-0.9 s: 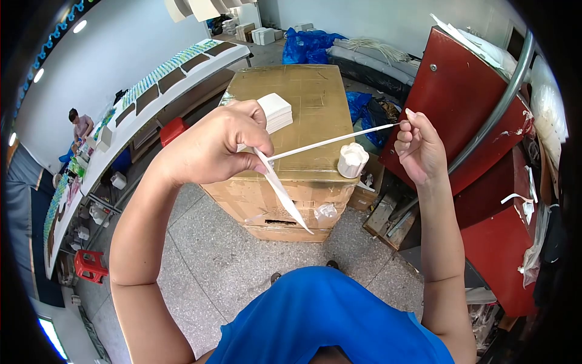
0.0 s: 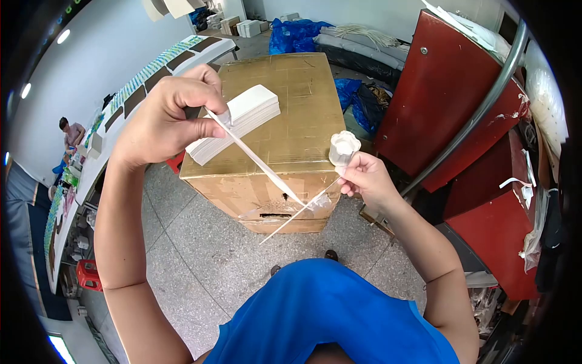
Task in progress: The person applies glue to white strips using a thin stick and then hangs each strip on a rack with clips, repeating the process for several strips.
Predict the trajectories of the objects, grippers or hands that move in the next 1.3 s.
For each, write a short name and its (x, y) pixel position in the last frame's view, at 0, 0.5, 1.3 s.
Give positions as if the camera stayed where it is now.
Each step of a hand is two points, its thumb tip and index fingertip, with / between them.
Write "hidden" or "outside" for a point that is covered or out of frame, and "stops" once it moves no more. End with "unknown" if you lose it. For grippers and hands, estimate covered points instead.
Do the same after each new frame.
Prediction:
white paper strip: (256, 159) (246, 143) (291, 139)
thin white stick: (301, 210) (330, 191) hidden
left hand: (226, 138)/(223, 123) (192, 105)/(187, 97) (283, 95)/(273, 80)
right hand: (341, 168)/(349, 173) (365, 153)/(374, 160) (363, 90)/(367, 59)

